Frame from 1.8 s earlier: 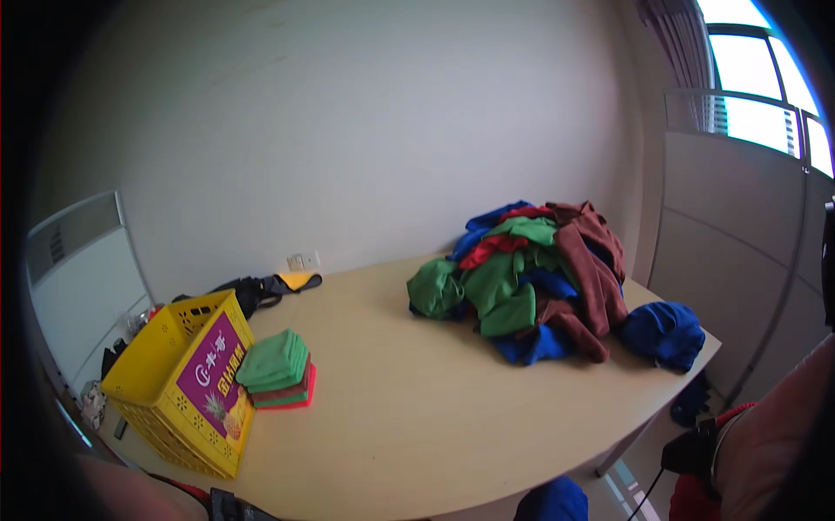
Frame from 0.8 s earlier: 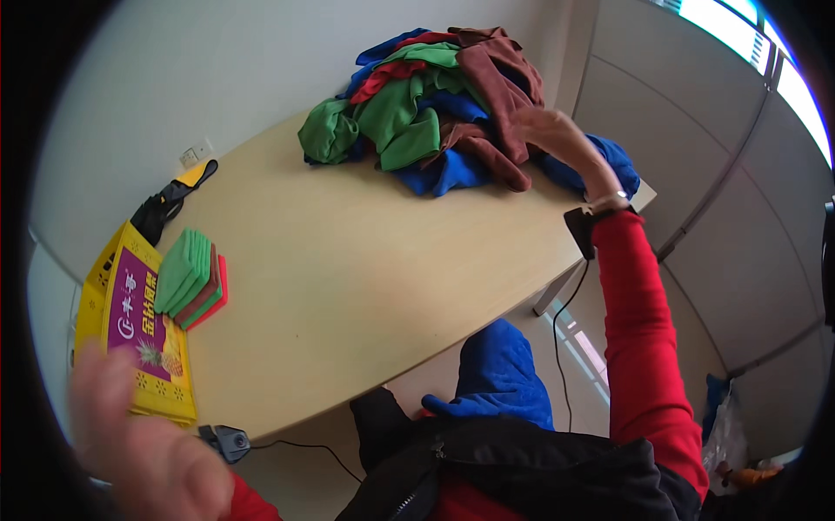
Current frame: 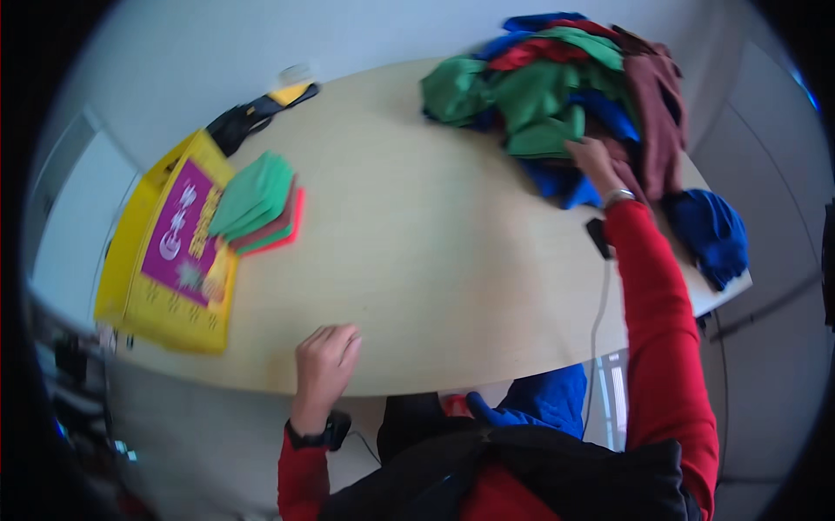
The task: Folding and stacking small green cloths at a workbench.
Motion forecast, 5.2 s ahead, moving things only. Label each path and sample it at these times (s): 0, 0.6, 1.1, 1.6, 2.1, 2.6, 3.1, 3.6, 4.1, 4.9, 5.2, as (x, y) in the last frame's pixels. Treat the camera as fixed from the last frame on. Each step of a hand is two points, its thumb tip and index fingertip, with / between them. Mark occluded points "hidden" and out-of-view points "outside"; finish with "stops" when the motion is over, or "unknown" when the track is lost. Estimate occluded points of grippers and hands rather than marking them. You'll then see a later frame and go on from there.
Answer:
green cloth: (540, 115) (477, 259) (400, 343) (345, 333) (384, 202) (413, 292) (393, 320) (386, 326) (372, 335) (383, 331) (379, 333)
left hand: (355, 340)/(353, 334) (403, 358)/(370, 315) (319, 346)/(266, 319) (233, 267)/(252, 247) (212, 130)/(222, 122) (302, 330)/(304, 322) (281, 345)/(286, 335) (375, 409)/(371, 392) (317, 408)/(313, 404) (297, 325)/(295, 331) (305, 353)/(302, 365)
right hand: (563, 143)/(566, 146) (505, 146)/(480, 157) (408, 222)/(390, 241) (378, 325)/(364, 290) (516, 107)/(515, 97) (507, 356)/(504, 356) (429, 421)/(434, 417) (390, 411)/(382, 394) (480, 323)/(467, 314) (449, 278)/(455, 278) (453, 296)/(461, 294)

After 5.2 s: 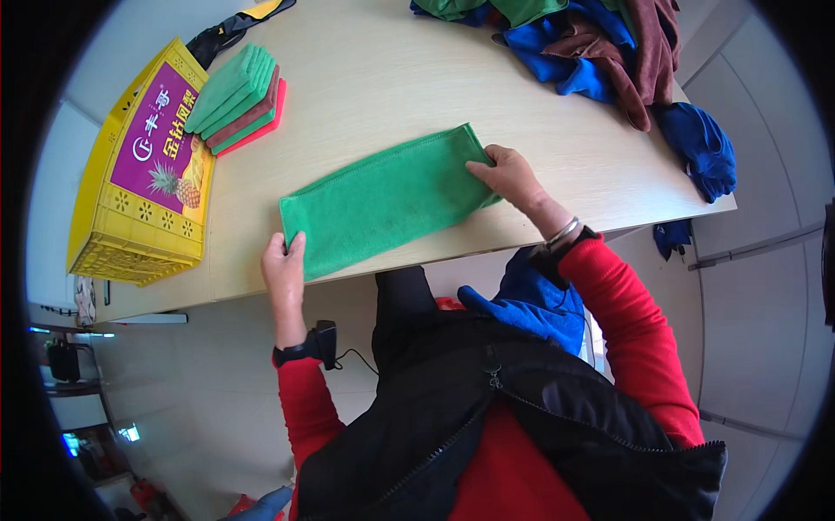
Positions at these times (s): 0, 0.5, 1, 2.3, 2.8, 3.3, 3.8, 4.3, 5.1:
green cloth: (386, 201) (386, 208) (386, 214) (394, 211) (396, 197) (409, 200) (394, 187) (409, 192) (412, 196)
left hand: (300, 231)/(296, 245) (295, 242)/(288, 260) (299, 259)/(295, 279) (314, 237)/(295, 214) (307, 197)/(295, 194) (411, 252)/(409, 215) (339, 238)/(330, 206) (386, 211)/(371, 185) (347, 211)/(331, 184)
right hand: (469, 161)/(475, 163) (480, 161)/(492, 167) (482, 167)/(494, 166) (478, 174)/(481, 144) (496, 185)/(501, 158) (507, 216)/(501, 189) (502, 199)/(493, 183) (519, 210)/(509, 192) (535, 211)/(524, 197)

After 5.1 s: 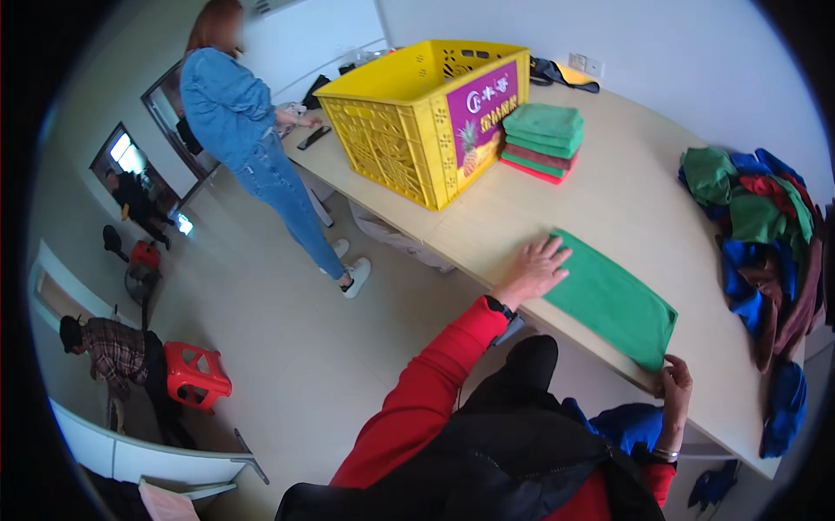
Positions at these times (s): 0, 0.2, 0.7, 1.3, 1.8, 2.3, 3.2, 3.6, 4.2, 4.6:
green cloth: (609, 301) (608, 294) (597, 296) (611, 295) (645, 313) (639, 313) (650, 321) (638, 321) (641, 313) (642, 313)
left hand: (567, 274)/(568, 249) (554, 260)/(549, 236) (545, 259)/(538, 253) (578, 246)/(583, 238) (658, 271)/(655, 267) (666, 326)/(660, 320) (619, 325)/(637, 298) (617, 313)/(626, 286) (600, 333)/(612, 316) (603, 324)/(608, 320)
right hand: (666, 372)/(667, 357) (679, 361)/(681, 345) (604, 291)/(632, 269) (596, 290)/(619, 271) (586, 347)/(600, 322) (578, 364)/(586, 341) (631, 332)/(647, 309) (654, 343)/(671, 323) (636, 320)/(655, 302) (634, 323)/(656, 304)

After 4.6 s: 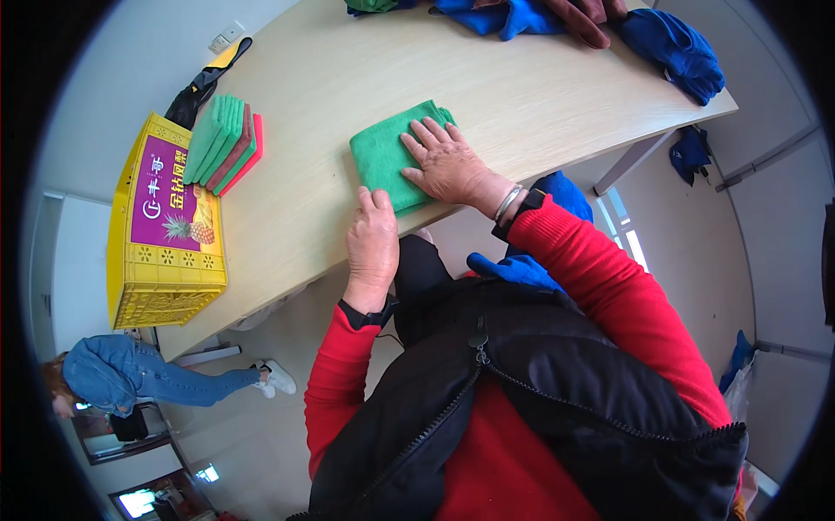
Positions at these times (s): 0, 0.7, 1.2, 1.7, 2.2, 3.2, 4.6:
green cloth: (399, 156) (408, 170) (401, 165) (402, 160) (405, 163) (306, 255) (204, 129)
left hand: (377, 209)/(376, 202) (379, 159)/(371, 133) (382, 173)/(361, 150) (397, 191)/(378, 164) (396, 169)/(377, 145) (266, 258)/(276, 246) (206, 160)/(214, 157)
right hand: (405, 171)/(408, 133) (385, 153)/(387, 123) (413, 137)/(415, 108) (415, 152)/(414, 122) (422, 156)/(425, 121) (429, 182)/(415, 153) (483, 154)/(476, 143)

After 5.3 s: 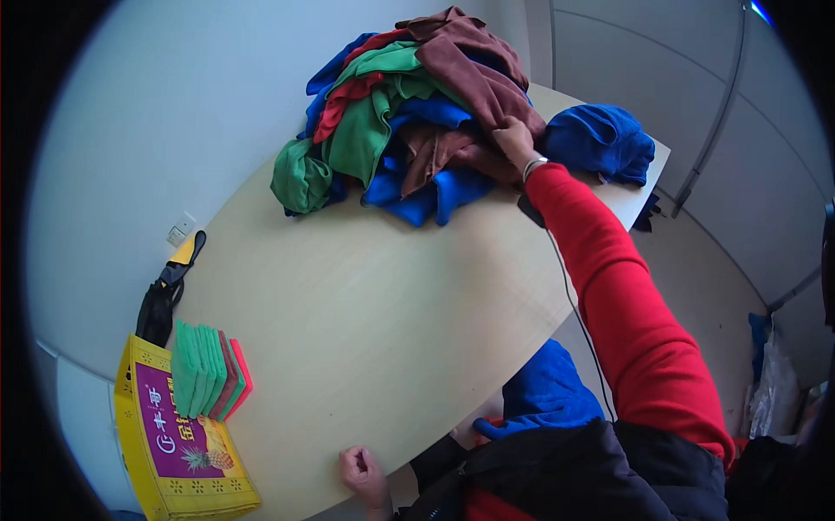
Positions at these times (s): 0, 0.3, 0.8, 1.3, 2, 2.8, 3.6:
brown cloth: (480, 86) (449, 185) (393, 418) (406, 413) (334, 430) (329, 379) (360, 435)
left hand: (362, 451)/(364, 452) (366, 449)/(366, 452) (338, 421)/(333, 389) (337, 395)/(346, 389) (182, 399)/(183, 386) (226, 392)/(226, 382) (400, 472)/(390, 466)
right hand: (493, 129)/(497, 120) (410, 260)/(402, 259) (456, 448)/(436, 445) (476, 430)/(463, 429) (427, 271)/(419, 258) (427, 387)/(418, 388) (430, 336)/(441, 329)

